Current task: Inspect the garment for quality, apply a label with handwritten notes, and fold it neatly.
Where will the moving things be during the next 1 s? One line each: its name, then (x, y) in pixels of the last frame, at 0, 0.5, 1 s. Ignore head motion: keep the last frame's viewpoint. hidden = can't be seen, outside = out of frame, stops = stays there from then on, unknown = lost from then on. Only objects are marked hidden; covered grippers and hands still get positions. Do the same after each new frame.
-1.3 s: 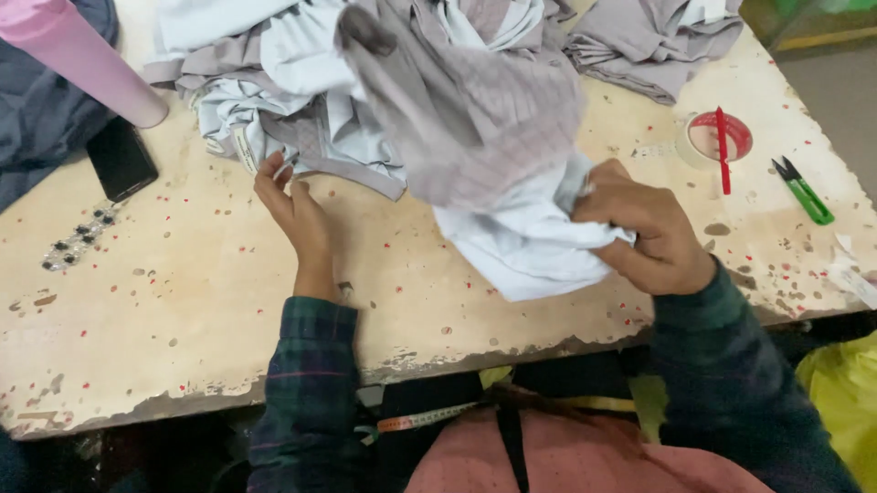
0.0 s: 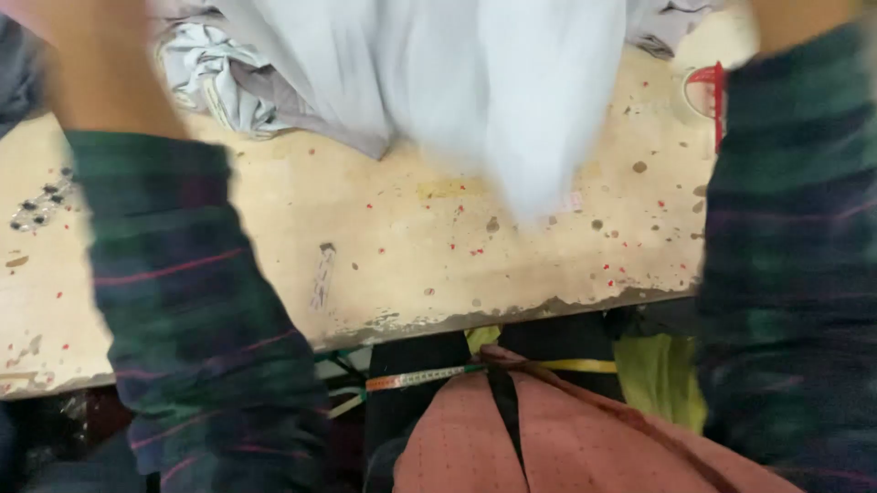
grey and light blue shirt: hidden (427, 148) (469, 234)

